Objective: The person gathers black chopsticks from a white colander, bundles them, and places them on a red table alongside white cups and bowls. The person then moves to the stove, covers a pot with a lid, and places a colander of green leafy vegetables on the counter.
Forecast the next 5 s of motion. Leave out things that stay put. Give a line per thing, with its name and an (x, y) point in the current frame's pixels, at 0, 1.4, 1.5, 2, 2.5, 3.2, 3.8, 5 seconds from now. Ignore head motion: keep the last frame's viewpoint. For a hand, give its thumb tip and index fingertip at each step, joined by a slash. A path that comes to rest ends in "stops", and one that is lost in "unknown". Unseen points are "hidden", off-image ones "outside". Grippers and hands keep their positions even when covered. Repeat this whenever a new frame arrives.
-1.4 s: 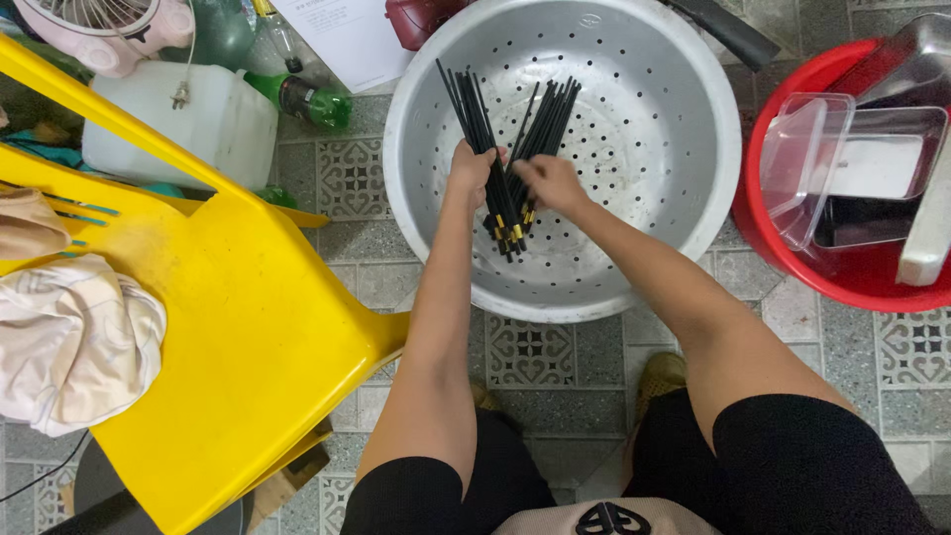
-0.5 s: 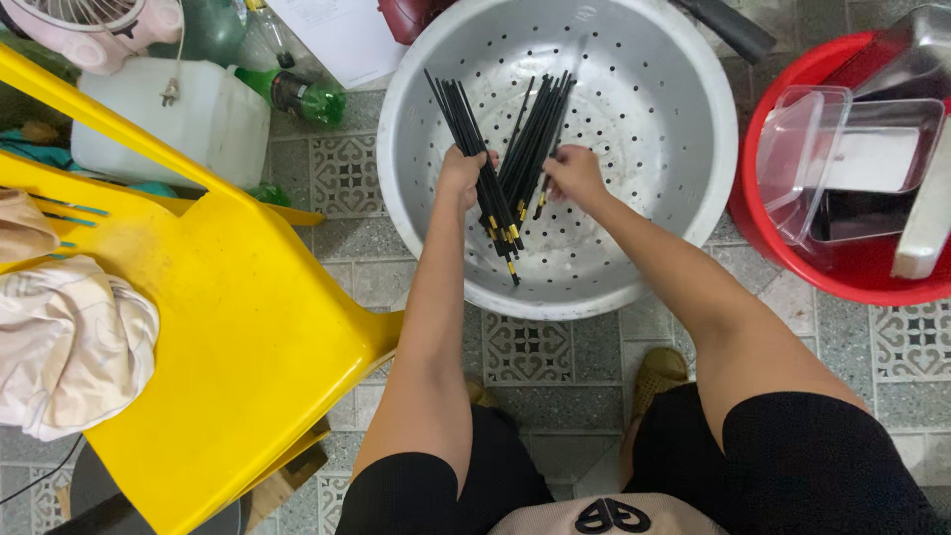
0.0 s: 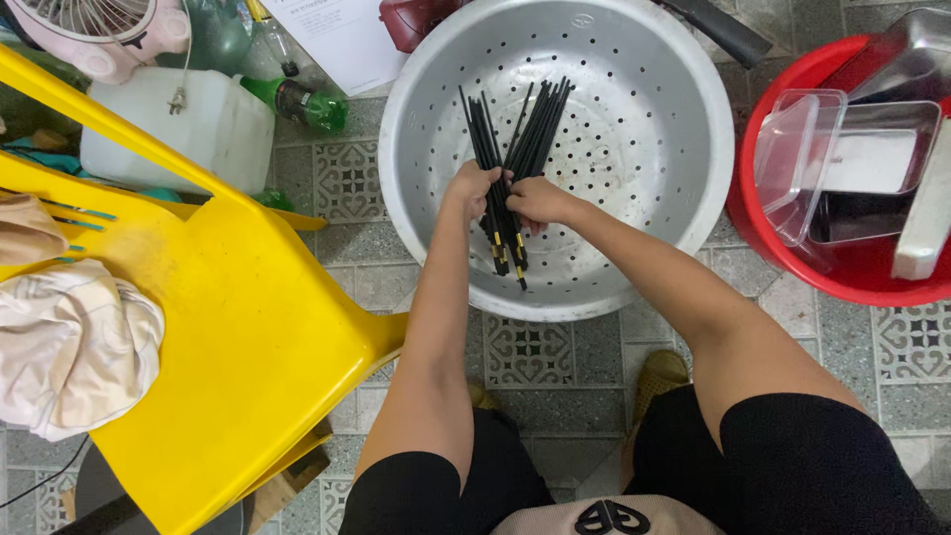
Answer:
bundle of black chopsticks with gold bands: (492, 181) (483, 179) (485, 179) (485, 178) (484, 174) (493, 155) (515, 118) hidden
left hand: (501, 167)/(505, 169) (488, 153)/(489, 159) (489, 153)/(491, 158) (490, 154)/(495, 159) (487, 149)/(491, 154) (496, 137)/(498, 140) (529, 124)/(530, 120) unknown
right hand: (511, 202)/(519, 214) (526, 184)/(528, 195) (519, 195)/(526, 207) (518, 182)/(527, 198) (528, 174)/(537, 191) (530, 152)/(534, 160) (543, 178)/(551, 132) unknown

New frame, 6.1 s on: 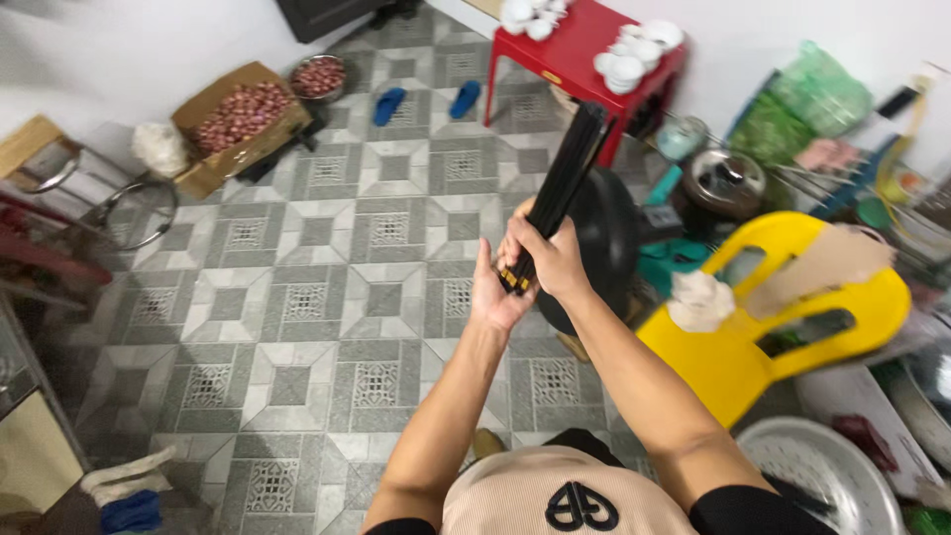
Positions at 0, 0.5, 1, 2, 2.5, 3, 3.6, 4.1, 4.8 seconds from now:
bundle of black chopsticks with gold bands: (554, 198) (454, 125) (392, 42) outside outside outside outside outside outside
left hand: (481, 240)/(515, 243) (403, 129)/(437, 124) (391, 5)/(405, 1) outside outside outside outside outside outside
right hand: (514, 221)/(518, 226) (438, 169)/(439, 175) (408, 69)/(402, 86) outside outside outside outside outside outside

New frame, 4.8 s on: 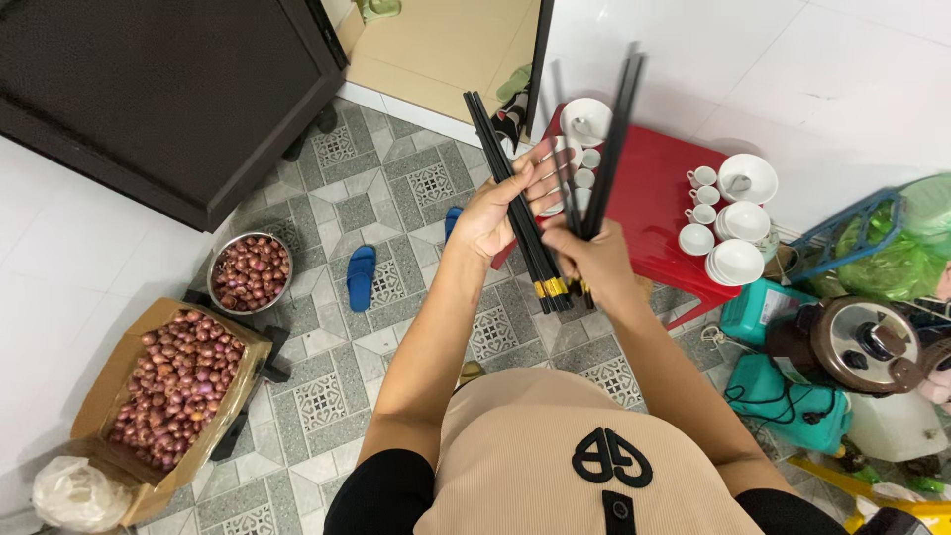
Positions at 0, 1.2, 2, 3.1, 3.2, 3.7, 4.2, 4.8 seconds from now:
bundle of black chopsticks with gold bands: (553, 201) (595, 196) (533, 199) (485, 208) (486, 208) (563, 137) (608, 95) (656, 111)
left hand: (528, 164)/(554, 143) (535, 177)/(555, 158) (507, 160)/(541, 161) (503, 189)/(511, 188) (509, 189)/(514, 196) (565, 104)/(567, 124) (636, 67)/(636, 84) (667, 110)/(659, 119)
right hand: (548, 233)/(550, 230) (564, 229)/(578, 236) (508, 238)/(515, 243) (468, 263)/(484, 256) (478, 263)/(493, 256) (587, 177)/(575, 180) (662, 138)/(652, 140) (679, 72)/(693, 50)

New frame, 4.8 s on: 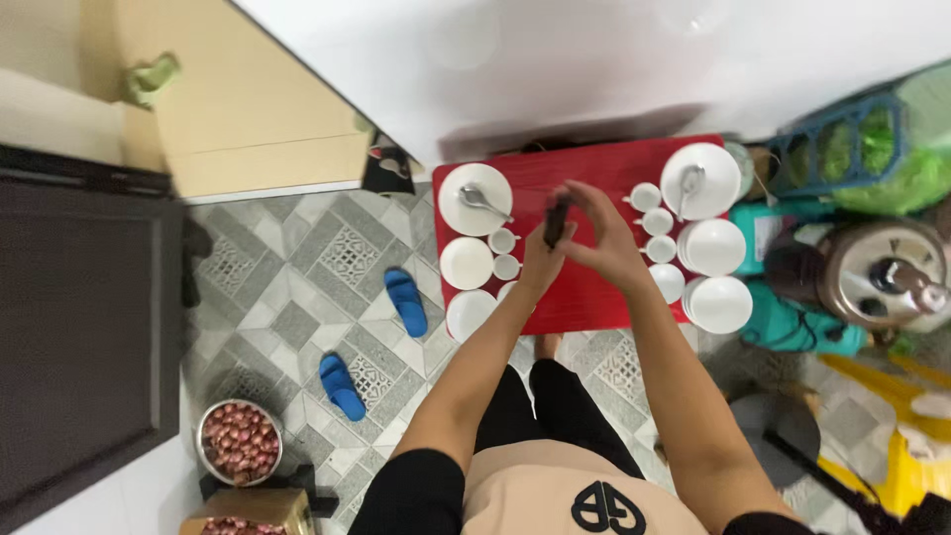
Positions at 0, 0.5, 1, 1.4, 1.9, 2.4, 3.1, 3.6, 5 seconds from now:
bundle of black chopsticks with gold bands: (556, 220) (590, 206) (590, 207) (597, 196) (540, 178) (475, 190) (473, 194) (473, 192) (501, 228)
left hand: (570, 220)/(565, 224) (585, 204)/(586, 208) (577, 224)/(573, 199) (602, 212)/(603, 188) (510, 165)/(504, 163) (422, 196)/(420, 196) (418, 198)/(418, 197) (406, 193)/(416, 190) (647, 444)/(659, 414)
right hand: (566, 242)/(570, 193) (570, 192)/(576, 202) (569, 195)/(578, 202) (566, 202)/(570, 197) (548, 194)/(554, 183) (522, 187)/(519, 178) (521, 193)/(508, 167) (517, 203)/(505, 164) (689, 499)/(699, 482)

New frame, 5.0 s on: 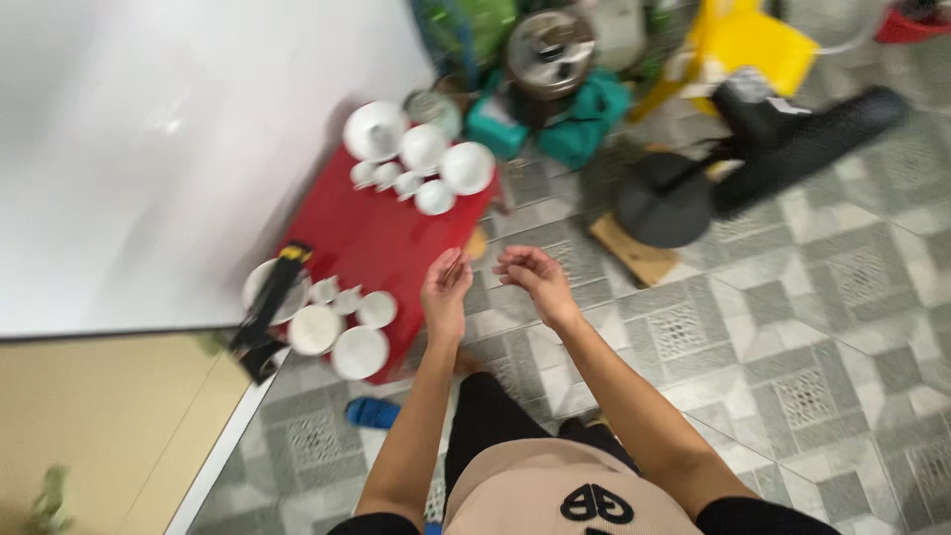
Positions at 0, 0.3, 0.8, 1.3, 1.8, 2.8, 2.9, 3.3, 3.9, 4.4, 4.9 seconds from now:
small bunch of black chopsticks: hidden hidden hidden hidden hidden hidden hidden hidden hidden (796, 5) outside
left hand: (467, 273)/(452, 251) (689, 347)/(679, 321) (898, 332)/(899, 317) outside outside outside outside outside outside (773, 2)/(769, 4) outside
right hand: (513, 267)/(509, 252) (821, 383)/(817, 372) outside/(948, 418) outside outside outside outside outside/(856, 2) (779, 26)/(785, 33) (793, 22)/(797, 24) outside

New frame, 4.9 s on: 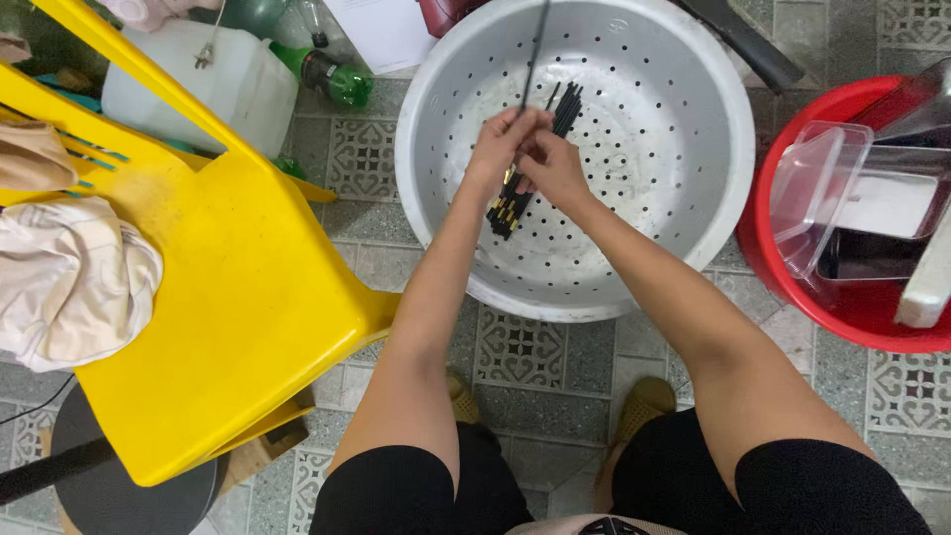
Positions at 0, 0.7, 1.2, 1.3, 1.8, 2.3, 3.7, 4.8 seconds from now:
small bunch of black chopsticks: (525, 97) (500, 92) (526, 94) (530, 93) (502, 94) (509, 100) stops
left hand: (532, 114)/(545, 119) (511, 108)/(524, 110) (527, 113)/(538, 112) (528, 119)/(542, 118) (508, 105)/(523, 108) (518, 120)/(525, 124) (504, 119)/(513, 125) (516, 126)/(519, 134)
right hand: (519, 157)/(522, 158) (525, 203)/(537, 213) (521, 155)/(521, 160) (522, 151)/(518, 149) (513, 195)/(534, 209) (522, 200)/(525, 213) (521, 212)/(537, 193) (541, 195)/(561, 182)

